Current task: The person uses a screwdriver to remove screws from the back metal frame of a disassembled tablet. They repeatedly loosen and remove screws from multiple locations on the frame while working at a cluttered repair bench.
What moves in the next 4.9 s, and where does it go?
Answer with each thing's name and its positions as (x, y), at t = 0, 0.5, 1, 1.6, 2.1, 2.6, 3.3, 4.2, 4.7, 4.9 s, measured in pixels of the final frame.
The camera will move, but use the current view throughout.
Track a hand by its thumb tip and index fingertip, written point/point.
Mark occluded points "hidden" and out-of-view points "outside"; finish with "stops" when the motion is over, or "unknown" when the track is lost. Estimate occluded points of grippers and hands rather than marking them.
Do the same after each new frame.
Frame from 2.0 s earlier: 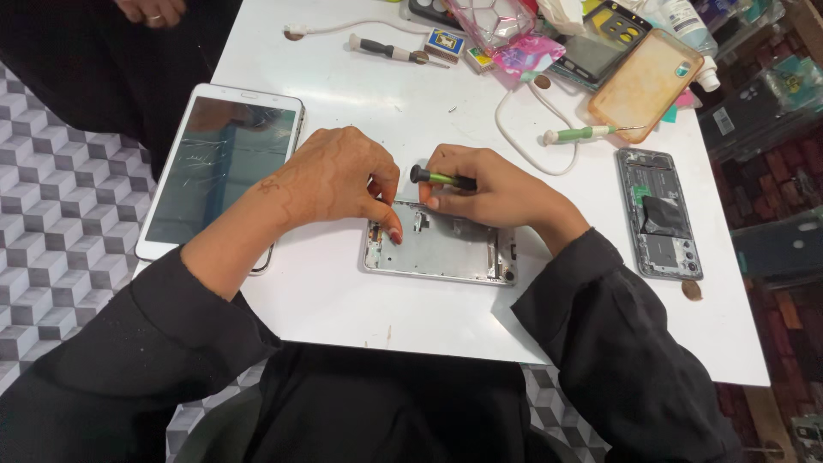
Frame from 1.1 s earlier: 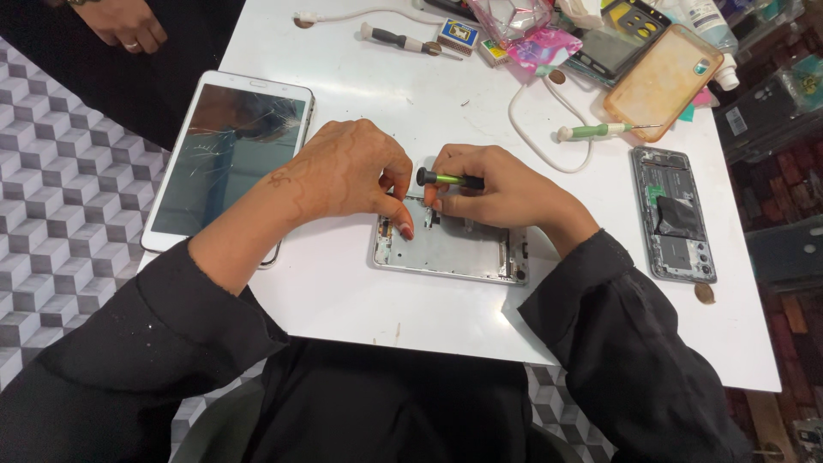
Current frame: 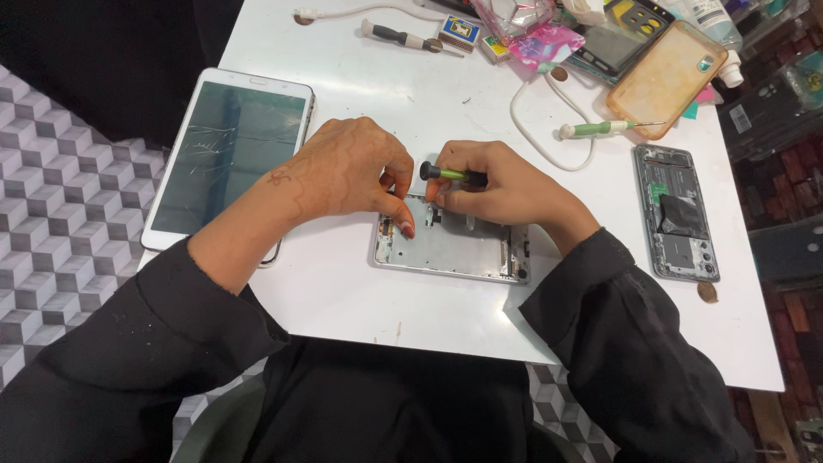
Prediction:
green and black precision screwdriver: (454, 175) (499, 99) (488, 103) (514, 106) (500, 98) (497, 102) (490, 124) (463, 142) (448, 151) (449, 161)
left hand: (407, 240)/(386, 204) (410, 231)/(423, 208) (408, 260)/(417, 206) (395, 282)/(403, 210) (400, 276)/(407, 210) (404, 270)/(410, 207) (398, 246)/(389, 197) stops
right hand: (446, 207)/(434, 201) (495, 98)/(496, 86) (483, 107)/(519, 74) (487, 123)/(546, 72) (475, 126)/(530, 56) (464, 138)/(529, 56) (448, 168)/(534, 69) (438, 186)/(490, 94) (452, 181)/(474, 118) (433, 183)/(469, 119)

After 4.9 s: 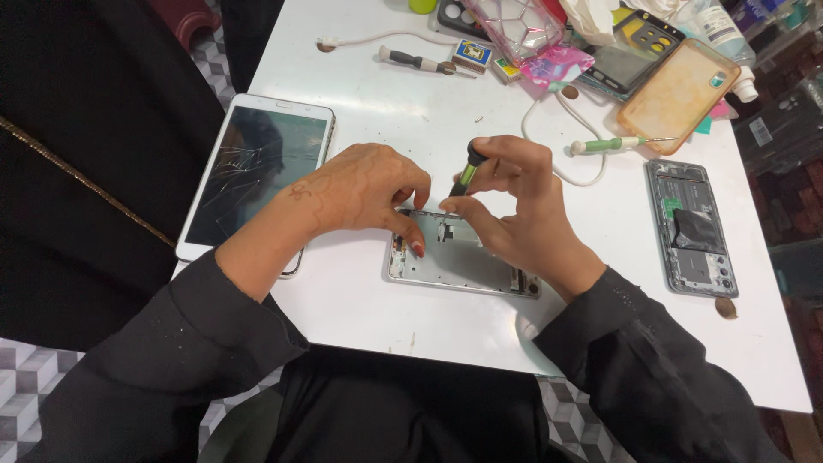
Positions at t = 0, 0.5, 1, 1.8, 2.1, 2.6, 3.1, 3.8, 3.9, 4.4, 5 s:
green and black precision screwdriver: (464, 177) (463, 183) (468, 175) (462, 173) (462, 171) (447, 180) (452, 176) (469, 164) (483, 152) (491, 186) (474, 205)
left hand: (419, 258)/(408, 213) (419, 259)/(408, 213) (360, 109)/(355, 114) (393, 153)/(392, 150) (390, 149)/(390, 150) (387, 129)/(393, 127) (415, 115)/(399, 130) (438, 165)/(407, 161) (442, 171)/(408, 163) (442, 192)/(439, 182) (432, 221)/(425, 205)
right hand: (449, 198)/(483, 138) (445, 204)/(488, 149) (457, 199)/(495, 146) (456, 187)/(485, 147) (468, 173)/(491, 134) (451, 181)/(466, 149) (426, 198)/(466, 138) (448, 178)/(497, 122) (467, 164)/(512, 113) (444, 197)/(450, 164) (459, 209)/(451, 189)

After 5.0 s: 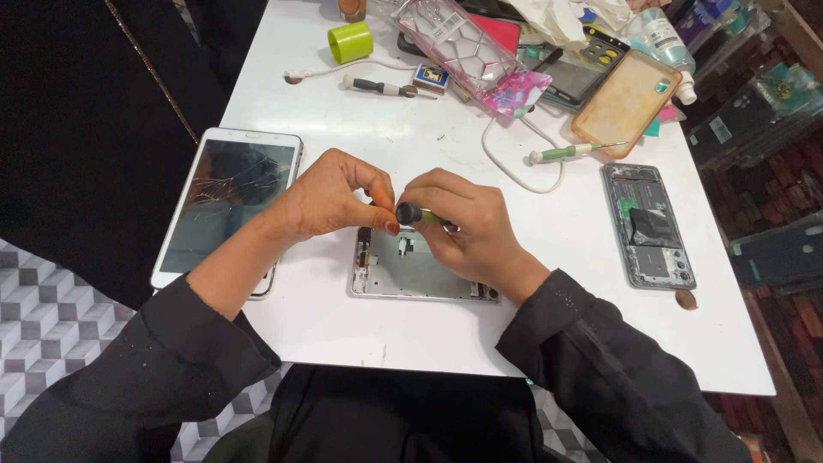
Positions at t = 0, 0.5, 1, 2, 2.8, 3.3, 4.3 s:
green and black precision screwdriver: (431, 217) (454, 174) (468, 159) (453, 188) (496, 138) (537, 13) (522, 1)
left hand: (397, 235)/(389, 221) (403, 242)/(394, 213) (400, 272)/(397, 226) (386, 306)/(413, 250) (386, 305)/(409, 249) (388, 307)/(411, 251) (386, 310)/(412, 257)
right hand: (418, 222)/(407, 204) (424, 184)/(432, 180) (442, 172)/(449, 171) (434, 207)/(437, 206) (491, 151)/(489, 142) (547, 40)/(551, 22) (531, 22)/(524, 11)

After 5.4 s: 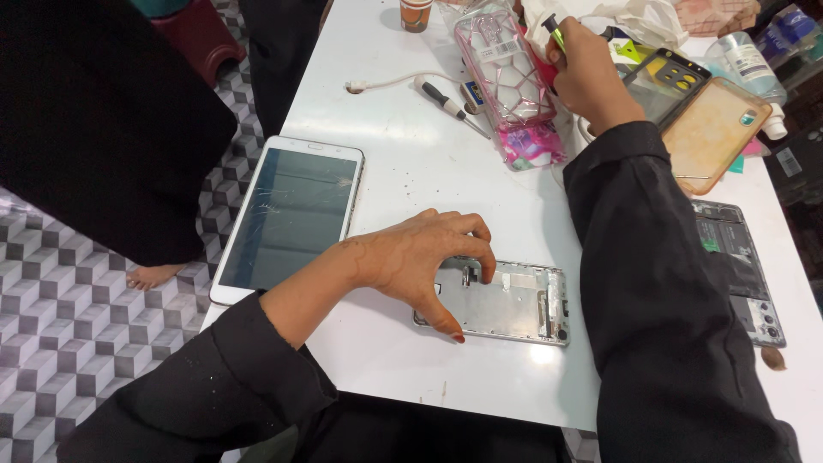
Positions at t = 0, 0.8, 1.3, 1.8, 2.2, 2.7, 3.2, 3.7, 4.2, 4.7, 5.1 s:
green and black precision screwdriver: (559, 41) (508, 38) (501, 47) (504, 45) (507, 43) (511, 41) (561, 183) (543, 241) (521, 260) (536, 241) (504, 249)
clear pink patterned phone case: (503, 71) (491, 69) (479, 56) (497, 25) (480, 33) (498, 38) stops
pink patterned plastic packet: (530, 144) (516, 146) (516, 98) (515, 46) (500, 61) (510, 60) (521, 59) stops
left hand: (451, 343)/(478, 288) (451, 339)/(478, 285) (453, 341)/(478, 285) (452, 342)/(477, 287) (453, 340)/(476, 284) (451, 336)/(476, 281) (448, 337)/(471, 283) (451, 327)/(473, 275) (449, 324)/(469, 243) (447, 318)/(461, 251) (446, 319)/(458, 250)
right hand: (562, 55)/(561, 46) (510, 76)/(517, 31) (516, 80)/(510, 36) (551, 31)/(543, 19) (517, 73)/(504, 55) (483, 52)/(484, 51) (542, 199)/(546, 198) (528, 259)/(525, 251) (508, 279)/(502, 265) (520, 257)/(518, 245) (492, 260)/(488, 249)

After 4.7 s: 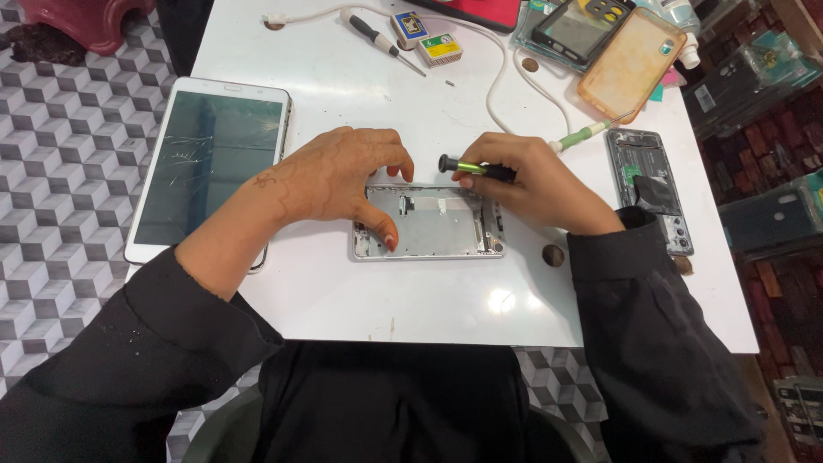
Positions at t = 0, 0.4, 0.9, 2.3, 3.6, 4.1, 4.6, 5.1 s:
green and black precision screwdriver: (476, 168) (444, 179) (441, 184) (468, 140) (413, 157) (419, 170) (424, 171) (425, 156)
left hand: (393, 255)/(404, 187) (392, 256)/(400, 186) (394, 256)/(401, 186) (393, 253)/(401, 201) (424, 189)/(411, 182) (423, 193)/(418, 184) (428, 195)/(413, 188) (425, 185)/(421, 181)
right hand: (461, 186)/(458, 174) (433, 192)/(428, 180) (431, 195)/(423, 186) (480, 134)/(508, 104) outside outside outside outside

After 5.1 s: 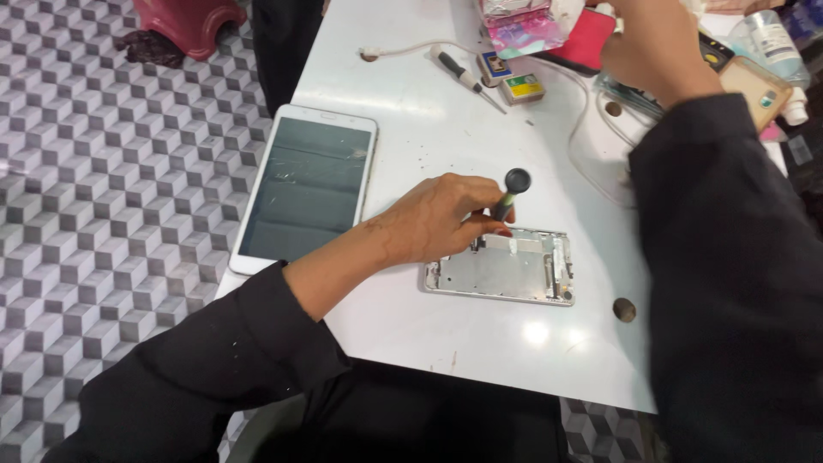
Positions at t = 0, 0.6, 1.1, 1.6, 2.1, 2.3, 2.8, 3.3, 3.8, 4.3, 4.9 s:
green and black precision screwdriver: (505, 203) (512, 197) (525, 214) (521, 212) (528, 206) (526, 202) (525, 204) (525, 199) (523, 198) (562, 183) (533, 236)
left hand: (502, 231)/(498, 227) (490, 234)/(510, 206) (471, 292)/(472, 232) (468, 290)/(477, 233) (422, 137)/(422, 144) (415, 150)/(424, 156) (427, 166)/(445, 169) (429, 180)/(427, 178) (428, 175)/(432, 173) (492, 201)/(480, 195) (488, 228)/(482, 214)
right hand: (605, 52)/(587, 13) (512, 215)/(528, 175) (513, 232)/(559, 194) (506, 229)/(552, 189) (515, 214)/(557, 181) (516, 218)/(554, 181) (513, 216)/(550, 184) (515, 209)/(558, 175) (510, 216)/(555, 180) (546, 189)/(582, 150) (508, 222)/(513, 215)

